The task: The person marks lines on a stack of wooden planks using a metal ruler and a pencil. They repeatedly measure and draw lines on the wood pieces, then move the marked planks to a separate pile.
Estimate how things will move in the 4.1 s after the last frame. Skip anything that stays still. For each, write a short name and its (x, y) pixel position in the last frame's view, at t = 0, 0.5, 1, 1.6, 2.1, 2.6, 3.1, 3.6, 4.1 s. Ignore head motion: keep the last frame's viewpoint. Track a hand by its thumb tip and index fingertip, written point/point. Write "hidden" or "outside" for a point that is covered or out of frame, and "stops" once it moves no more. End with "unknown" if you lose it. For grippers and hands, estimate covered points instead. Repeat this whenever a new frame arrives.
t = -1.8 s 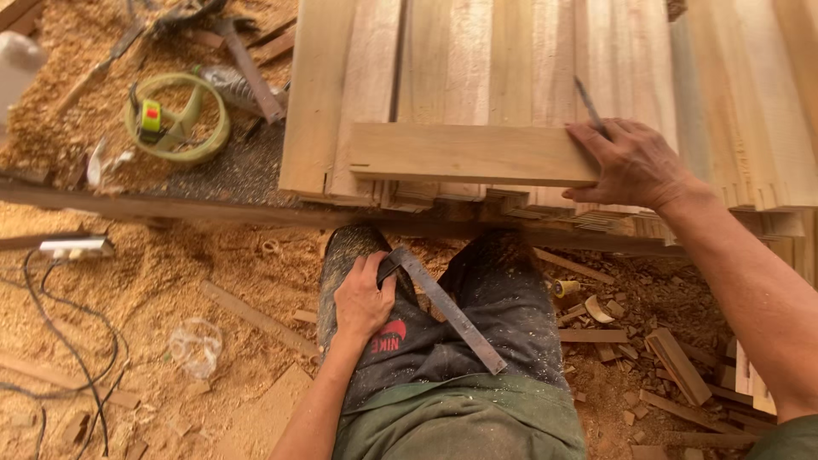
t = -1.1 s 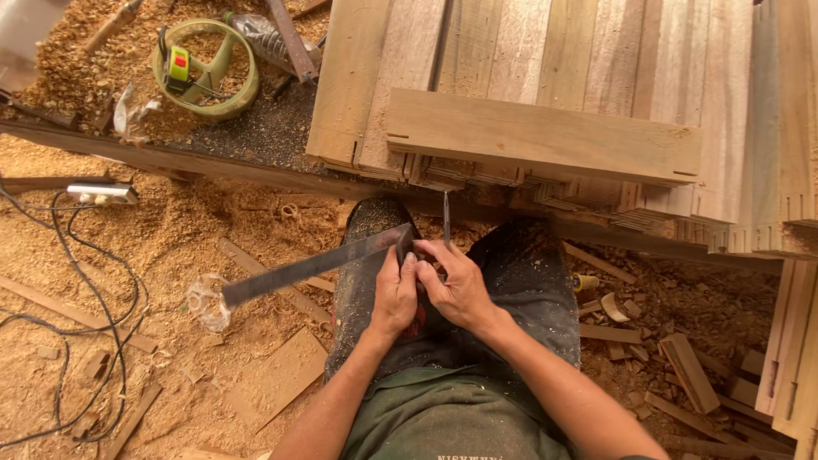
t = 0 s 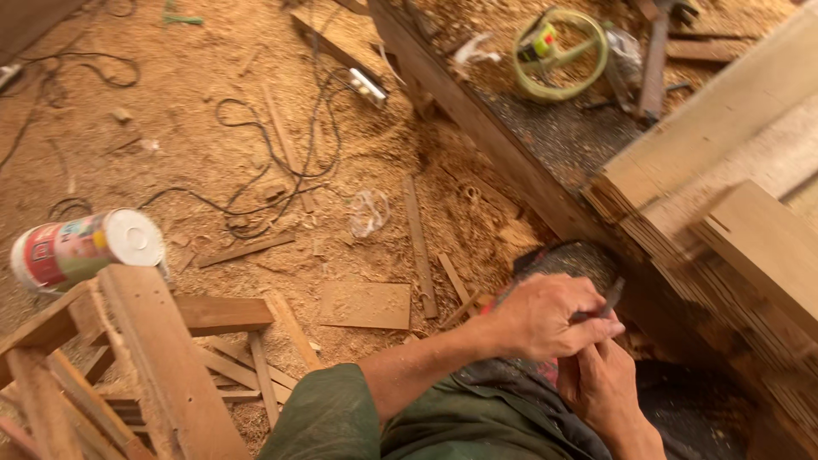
metal try square with black handle: hidden (675, 295) (729, 301) (698, 245) (699, 252) stops
slim grey marking pencil: (608, 304) (507, 234) (527, 249) (531, 255) (537, 256) (575, 252) (637, 240) (697, 215) (706, 214)
left hand: (616, 331)/(606, 320) (510, 228)/(531, 249) (527, 252)/(545, 274) (531, 244)/(546, 264) (540, 245)/(555, 266) (569, 257)/(583, 272) (627, 242)/(635, 238) (683, 224)/(674, 214) (695, 223)/(686, 211)
right hand: (560, 346)/(563, 327) (723, 269)/(722, 244) (723, 187)/(728, 172) (793, 220)/(795, 204) (794, 219)/(796, 208) (788, 221)/(786, 208) (787, 219)/(787, 208) (785, 222)/(787, 217) (791, 228)/(791, 205)

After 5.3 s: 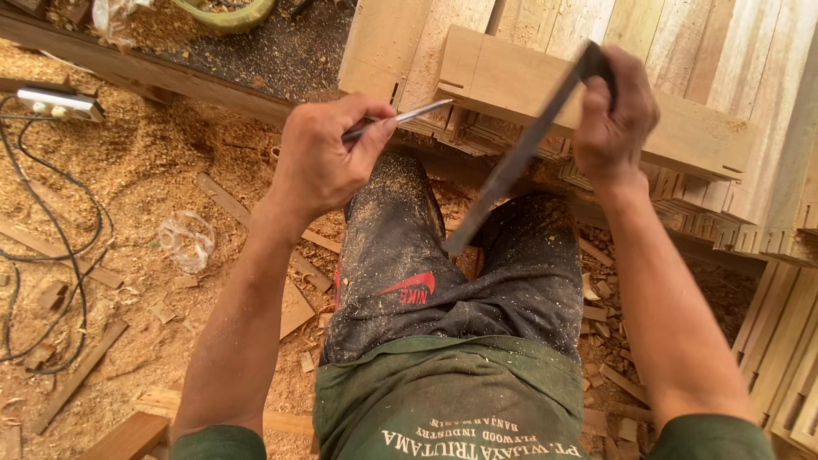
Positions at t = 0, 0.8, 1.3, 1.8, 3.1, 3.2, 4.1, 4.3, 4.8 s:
metal try square with black handle: (530, 138) (606, 211) (626, 283) (666, 168) (653, 159) stops
slim grey marking pencil: (396, 120) (513, 225) (578, 283) (618, 317) outside outside (786, 195) (761, 189) (764, 143)
left hand: (390, 120)/(392, 121) (466, 216)/(477, 210) (537, 249)/(540, 235) (671, 87)/(645, 100) (637, 151)/(702, 80) (638, 151)/(703, 81) (631, 152)/(697, 78) stops
right hand: (598, 76)/(590, 65) (537, 222)/(488, 196) (549, 246)/(520, 218) (608, 291)/(579, 279) outside outside (811, 186)/(764, 175) (779, 182)/(733, 183) (781, 128)/(749, 128)

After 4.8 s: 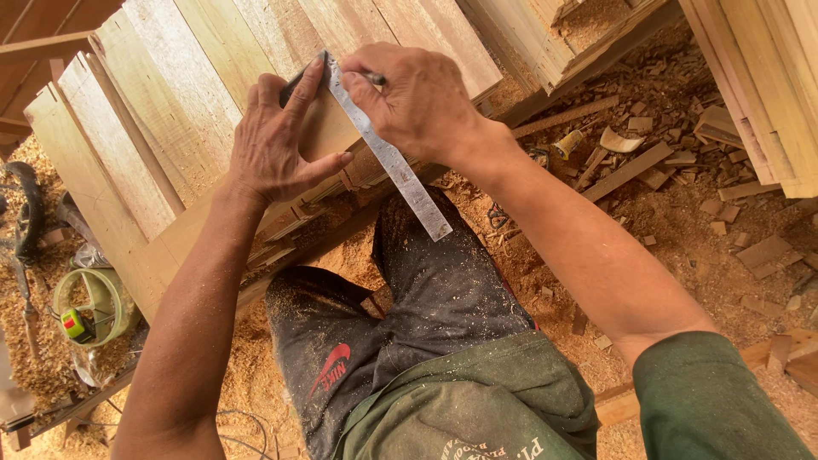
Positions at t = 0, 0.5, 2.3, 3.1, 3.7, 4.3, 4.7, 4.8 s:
slim grey marking pencil: (368, 78) (518, 164) (590, 272) (441, 82) (393, 70) (386, 89) (404, 100) (407, 88)
right hand: (342, 76)/(348, 83) (498, 143)/(488, 178) (545, 236)/(504, 249) (433, 64)/(417, 80) (372, 60)/(372, 66) (363, 79)/(395, 115) (376, 84)/(404, 122) (381, 66)/(388, 98)

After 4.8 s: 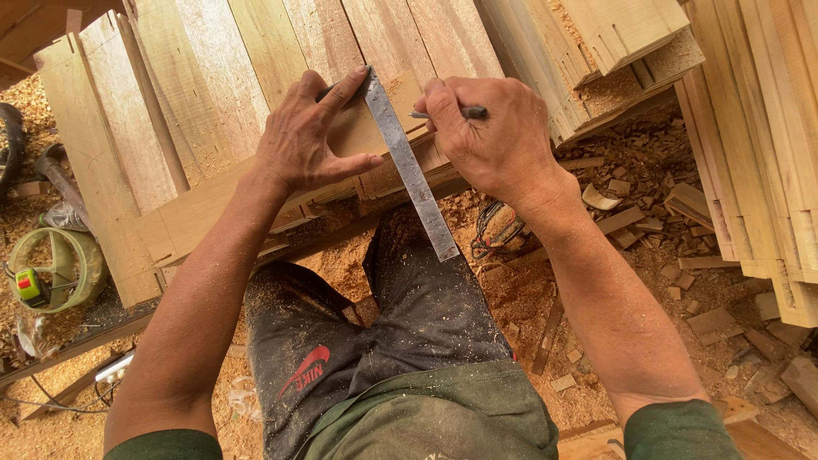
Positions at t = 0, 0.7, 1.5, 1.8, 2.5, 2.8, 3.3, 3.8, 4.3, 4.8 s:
metal try square with black handle: (404, 156) (402, 157) (310, 279) (321, 311) (312, 300) (311, 293) (286, 326) (279, 326) (289, 328) (305, 360)
slim grey marking pencil: (450, 114) (453, 311) (446, 267) (410, 245) (345, 273) (339, 262) (319, 276) (319, 270) (328, 268) (325, 273)
wooden plank with slotted ends: (289, 167) (289, 167) (289, 167) (289, 167) (289, 167) (311, 137) (224, 78) (344, 102) (366, 105) (366, 105)
left hand: (377, 173)/(356, 72) (377, 166)/(349, 75) (351, 242)/(348, 239) (382, 297)/(393, 286) (354, 290)/(374, 293) (351, 279)/(370, 279) (325, 290)/(346, 288) (323, 287)/(345, 288) (332, 286)/(349, 284) (341, 294)/(346, 281)
right hand: (431, 89)/(426, 119) (465, 306)/(437, 303) (436, 279)/(431, 270) (408, 261)/(404, 259) (362, 168)/(286, 107) (373, 149)/(310, 84) (197, 51)/outside (335, 110)/(349, 90) (350, 156)/(360, 166) (324, 305)/(322, 288)

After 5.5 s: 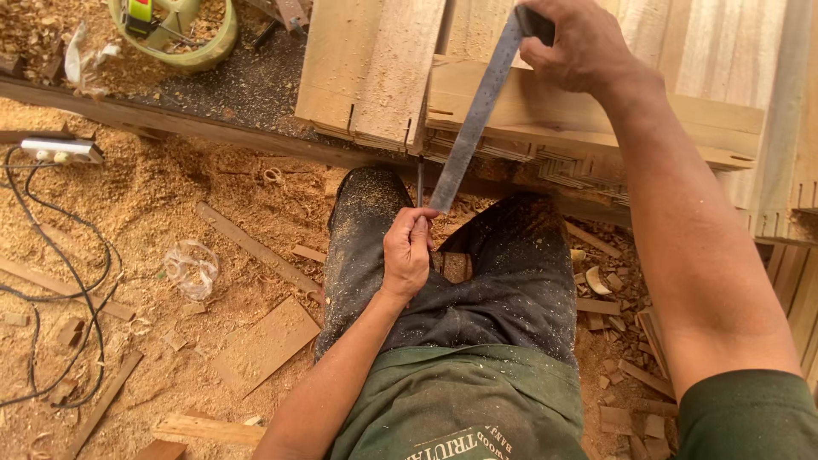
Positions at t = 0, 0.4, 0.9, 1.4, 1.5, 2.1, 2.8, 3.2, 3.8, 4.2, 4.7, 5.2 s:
metal try square with black handle: (481, 105) (467, 127) (465, 131) (468, 129) (468, 129) (466, 129) (466, 133) (467, 132) (471, 133) (491, 107) (665, 209) (635, 264)
slim grey marking pencil: (419, 198) (410, 191) (399, 180) (396, 113) (403, 126) (435, 120) (441, 93) (424, 118) (405, 126) (394, 116) (583, 219) (550, 272)
left hand: (423, 218)/(433, 213) (410, 216)/(406, 189) (399, 202)/(408, 199) (417, 138)/(413, 144) (421, 128)/(418, 133) (453, 118)/(453, 115) (458, 91)/(458, 91) (443, 116)/(445, 113) (425, 122)/(430, 114) (421, 120)/(418, 135) (569, 220)/(560, 222) (595, 179)/(615, 121)
right hand: (526, 44)/(531, 31) (504, 53)/(499, 33) (498, 57)/(499, 41) (500, 56)/(499, 39) (501, 56)/(497, 38) (498, 56)/(499, 43) (497, 58)/(497, 39) (499, 56)/(502, 42) (511, 61)/(512, 50) (568, 25)/(564, 18) (582, 214)/(548, 174) (564, 249)/(541, 238)

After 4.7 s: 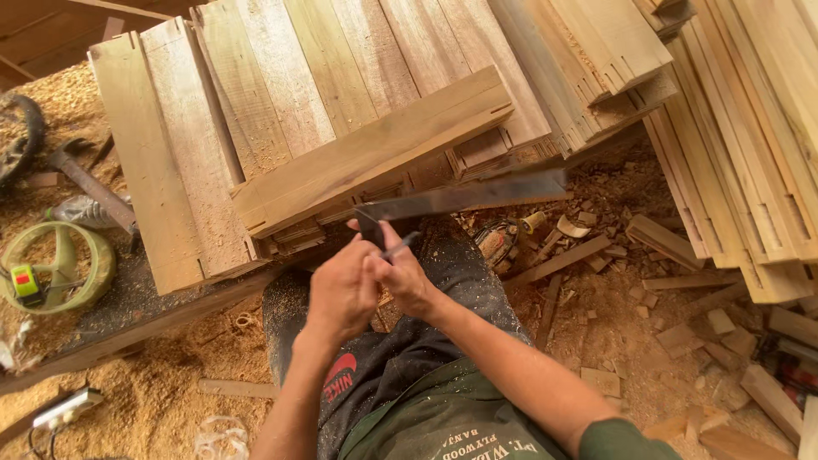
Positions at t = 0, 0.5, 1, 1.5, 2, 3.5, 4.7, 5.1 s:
metal try square with black handle: (454, 198) (508, 235) (491, 231) (491, 224) (494, 223) (446, 219) (485, 214) (480, 218)
slim grey marking pencil: (399, 247) (453, 283) (443, 283) (429, 286) (423, 288) (445, 246) (394, 267) (394, 272)
wooden plank with slotted ends: (376, 151) (376, 151) (394, 146) (420, 163) (326, 165) (382, 156) stops
left hand: (377, 259)/(381, 261) (393, 208)/(362, 167) (397, 163)/(358, 159) (416, 185)/(377, 171) (311, 159)/(313, 163) (419, 279)/(411, 262) (395, 282)/(385, 282) (395, 287)/(385, 290)
right hand: (379, 251)/(357, 227) (448, 258)/(428, 260) (439, 259)/(421, 262) (430, 257)/(413, 262) (428, 257)/(412, 264) (425, 240)/(410, 241) (414, 259)/(408, 257) (415, 266)/(406, 261)

